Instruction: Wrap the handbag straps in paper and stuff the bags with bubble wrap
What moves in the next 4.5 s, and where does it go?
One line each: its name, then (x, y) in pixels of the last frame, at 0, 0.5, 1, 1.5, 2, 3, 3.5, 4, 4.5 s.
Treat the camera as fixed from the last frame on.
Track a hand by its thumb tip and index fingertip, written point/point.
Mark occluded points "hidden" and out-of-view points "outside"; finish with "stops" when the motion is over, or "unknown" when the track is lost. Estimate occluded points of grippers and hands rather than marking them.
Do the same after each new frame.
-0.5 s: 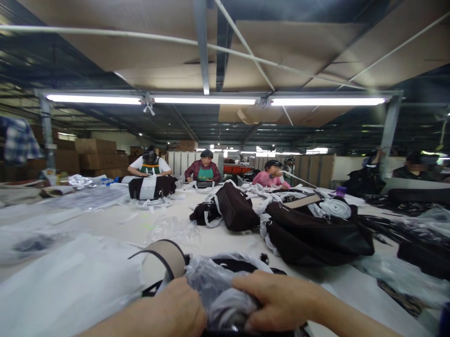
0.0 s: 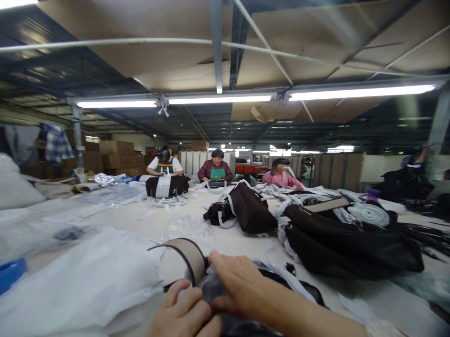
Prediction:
black handbag with paper-wrapped strap: (243, 314) (242, 327) (234, 322) (228, 316) (243, 308) (234, 308) (230, 303) (192, 298) (186, 302)
crumpled plastic stuffing: (214, 292) (231, 304) (212, 288) (222, 282) hidden hidden hidden hidden hidden
right hand: (214, 308)/(213, 268) (230, 281)/(222, 260) (231, 318)/outside (233, 295)/(218, 273) (274, 248)/(259, 231) (317, 309)/(267, 252) (250, 298)/(240, 302) (163, 288)/(158, 286) (148, 298)/(136, 303)

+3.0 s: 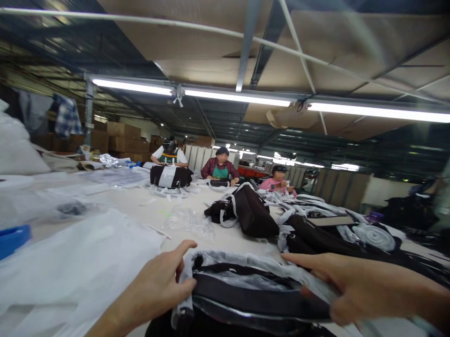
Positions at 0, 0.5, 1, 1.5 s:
black handbag with paper-wrapped strap: (243, 309) (244, 304) (201, 293) (194, 296)
left hand: (187, 280)/(196, 252) (187, 258)/(178, 270) (161, 254)/(157, 252) (159, 259)/(149, 223)
right hand: (333, 324)/(277, 258) (268, 303)/(254, 305) (171, 278)/(165, 275) (153, 286)/(142, 289)

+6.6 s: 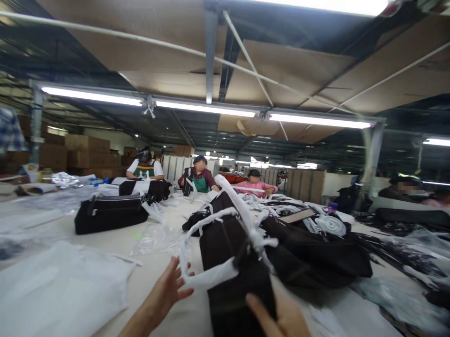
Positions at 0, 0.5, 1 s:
black handbag with paper-wrapped strap: (236, 276) (217, 295) (198, 313)

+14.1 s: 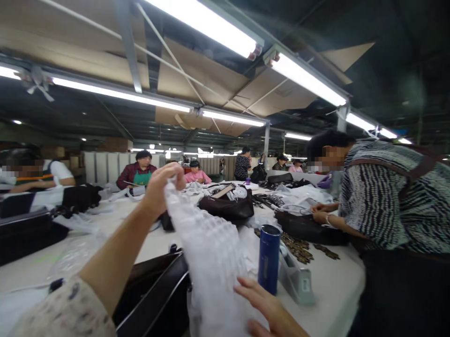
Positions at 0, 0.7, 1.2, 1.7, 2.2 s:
bubble wrap sheet: (214, 267) (125, 270) (35, 297) (10, 305) (68, 291)
left hand: (181, 169)/(177, 184) (114, 205)/(98, 223) outside outside (146, 208)/(152, 211)
right hand: (242, 316)/(234, 288) (199, 234)/(181, 235) (169, 274)/(151, 222) (149, 226)/(159, 224) (131, 224)/(142, 217)

